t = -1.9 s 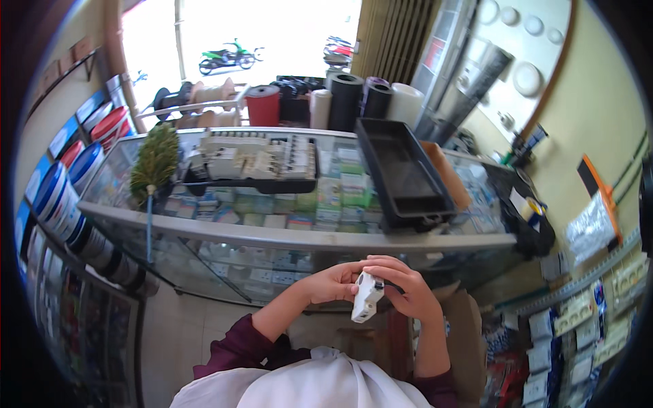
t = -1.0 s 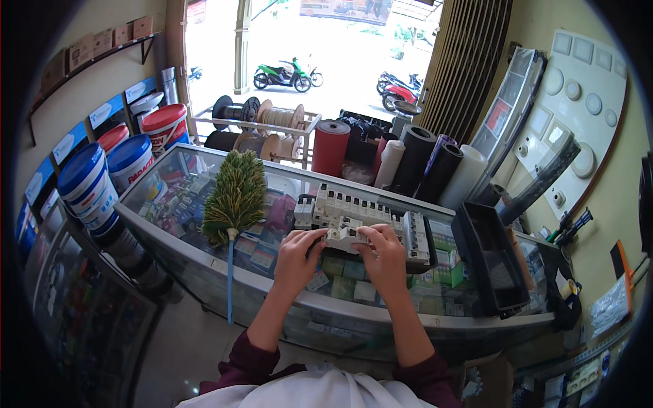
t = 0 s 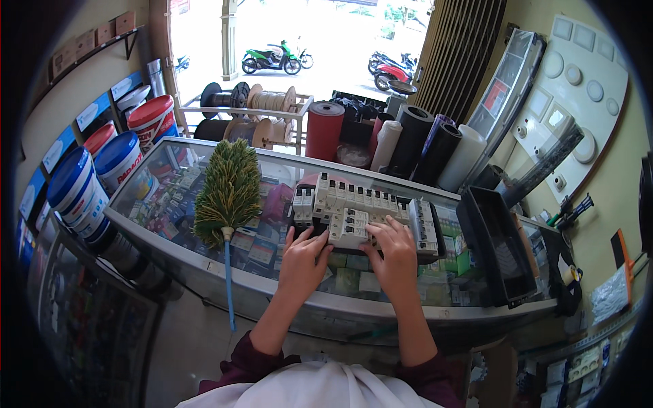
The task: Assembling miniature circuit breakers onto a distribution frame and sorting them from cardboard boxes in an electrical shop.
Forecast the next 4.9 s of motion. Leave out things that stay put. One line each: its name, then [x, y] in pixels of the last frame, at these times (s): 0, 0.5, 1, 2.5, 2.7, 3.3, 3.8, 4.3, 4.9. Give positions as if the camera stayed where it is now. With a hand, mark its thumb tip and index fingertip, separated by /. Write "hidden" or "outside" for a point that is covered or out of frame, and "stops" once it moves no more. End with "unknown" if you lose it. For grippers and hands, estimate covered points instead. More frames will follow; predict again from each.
white single circuit breaker: [347, 241] [380, 254] stops
black tray of circuit breakers: [365, 217] [365, 217] [385, 232] [396, 231] stops
pair of white circuit breakers: hidden hidden hidden hidden hidden hidden hidden [434, 375] [487, 376]
left hand: [329, 248]/[329, 233] [294, 242]/[284, 225] [330, 270]/[312, 250] [472, 381]/[476, 375] [450, 387]/[455, 380] [433, 375]/[438, 368] [427, 368]/[433, 367] [431, 370]/[435, 368] [485, 375]/[478, 368]
right hand: [366, 246]/[373, 228] [427, 273]/[451, 255] [446, 257]/[461, 246] outside/[483, 405] [455, 398]/[464, 393] [461, 398]/[469, 395] [437, 397]/[442, 396] [433, 378]/[442, 374] [486, 381]/[494, 382]

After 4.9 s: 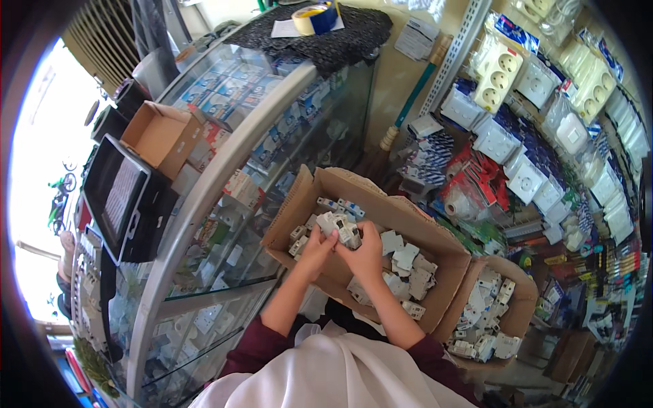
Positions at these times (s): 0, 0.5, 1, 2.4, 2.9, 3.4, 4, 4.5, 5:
green duster with blue handle: [94, 365] [94, 365] [94, 365] outside outside outside outside outside outside
pair of white circuit breakers: [339, 228] [282, 272] [197, 335] outside outside outside outside outside outside
left hand: [333, 232]/[329, 223] [268, 278]/[286, 245] [188, 333]/[203, 312] outside outside outside outside outside outside
right hand: [335, 243]/[353, 229] [289, 296]/[276, 259] [205, 358]/[179, 341] [128, 394]/[121, 391] outside outside outside outside outside

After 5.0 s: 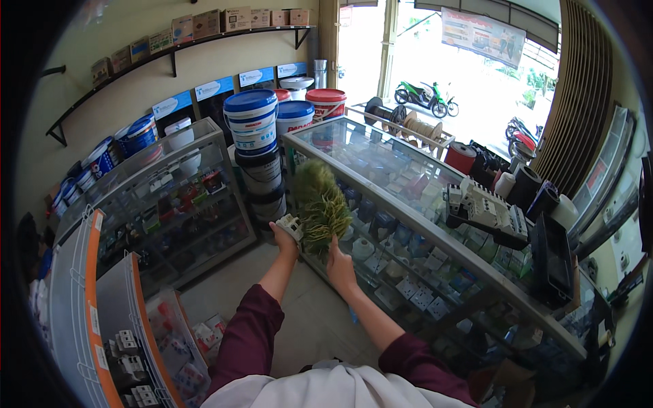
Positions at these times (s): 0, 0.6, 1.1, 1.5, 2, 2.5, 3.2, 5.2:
green duster with blue handle: [321, 209] [314, 219] [338, 182] [383, 156] stops
pair of white circuit breakers: [290, 227] [291, 248] [287, 239] [297, 225] [324, 195] [416, 180] [454, 199] [451, 204]
left hand: [266, 221]/[283, 215] [286, 230]/[296, 236] [283, 225]/[296, 234] [294, 209]/[306, 222] [325, 176]/[337, 195] [423, 171]/[427, 188] [452, 210]/[450, 191] [437, 209]/[440, 197]
right hand: [327, 259]/[328, 234] [337, 266]/[330, 242] [356, 225]/[358, 202] [378, 178]/[389, 169] [364, 169]/[372, 166] [431, 181]/[417, 160] [464, 208]/[465, 190] [457, 216]/[464, 195]

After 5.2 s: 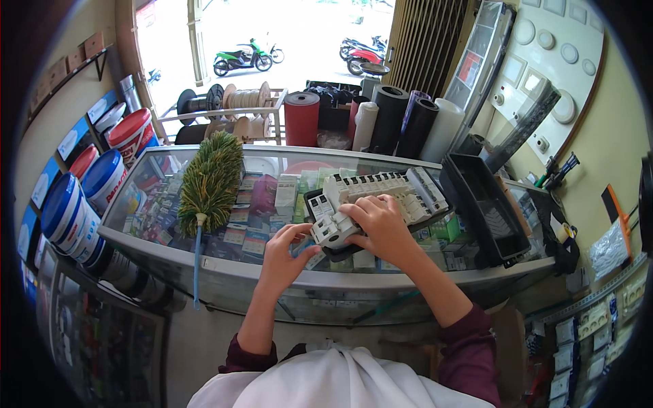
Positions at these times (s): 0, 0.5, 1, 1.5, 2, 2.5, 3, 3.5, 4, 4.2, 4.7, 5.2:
left hand: [317, 248]/[311, 227] [321, 250]/[311, 228] [325, 248]/[310, 224] [325, 251]/[311, 226] [328, 251]/[312, 226] [328, 249]/[315, 230] [327, 250]/[311, 222] [324, 250]/[313, 239] [319, 253]/[305, 223] [317, 248]/[296, 217] [473, 334]/[480, 326] [483, 357]/[481, 352]
right hand: [349, 241]/[347, 209] [351, 242]/[349, 210] [359, 241]/[361, 200] [350, 244]/[348, 209] [350, 241]/[346, 210] [349, 239]/[343, 212] [356, 247]/[354, 209] [347, 240]/[347, 207] [367, 243]/[369, 205] [422, 264]/[440, 231] [499, 357]/[506, 347] [488, 376]/[490, 373]

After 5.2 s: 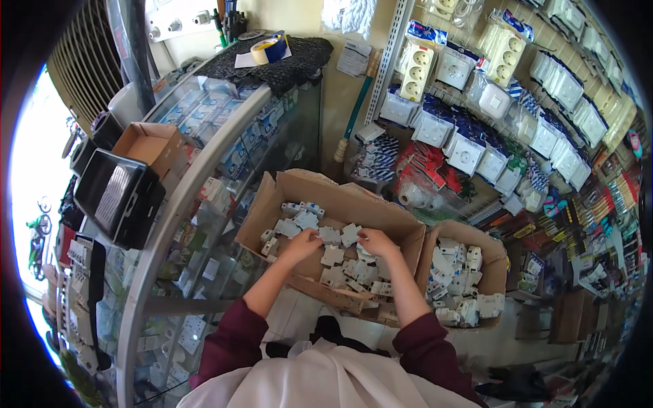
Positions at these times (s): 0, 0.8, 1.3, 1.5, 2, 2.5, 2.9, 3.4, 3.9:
white circuit breaker with blue switch: hidden [335, 260] [340, 241] [336, 238] [336, 262] [332, 260] hidden hidden hidden
white circuit breaker with black switch: hidden hidden hidden hidden hidden hidden [341, 247] [278, 240] [155, 300]
left hand: [321, 240]/[317, 235] [334, 277]/[334, 274] [336, 253]/[334, 244] [327, 246]/[326, 238] [331, 267]/[326, 260] [330, 266]/[325, 255] [332, 256]/[327, 233] [298, 269]/[254, 227] [165, 315]/[172, 311]
right hand: [358, 240]/[359, 233] [357, 277]/[351, 270] [350, 247]/[343, 230] [364, 259]/[354, 239] [374, 281]/[366, 269] [350, 295]/[362, 285] [351, 257]/[355, 246] [278, 255]/[290, 244] [167, 307]/[151, 276]

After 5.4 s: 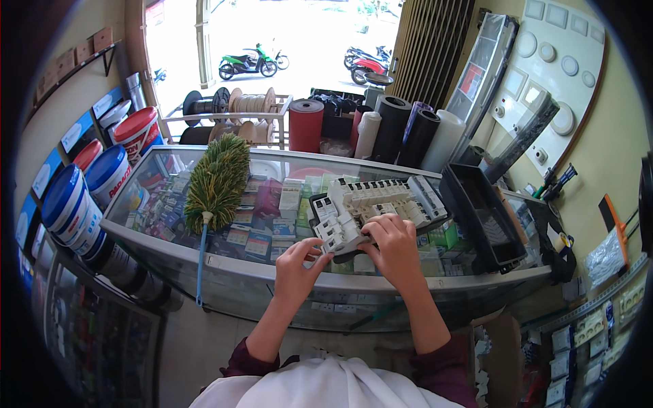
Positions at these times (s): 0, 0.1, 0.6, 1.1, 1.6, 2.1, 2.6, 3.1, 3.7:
left hand: [329, 257]/[320, 242] [330, 258]/[320, 241] [329, 255]/[316, 228] [330, 254]/[312, 240] [329, 257]/[324, 246] [330, 257]/[324, 250] [324, 252]/[319, 252] [301, 224]/[318, 222] [289, 178]/[306, 184]
right hand: [363, 248]/[368, 233] [362, 247]/[368, 233] [361, 244]/[367, 233] [364, 243]/[374, 240] [363, 245]/[371, 239] [351, 245]/[353, 216] [348, 246]/[345, 220] [442, 180]/[442, 184] [424, 220]/[433, 214]

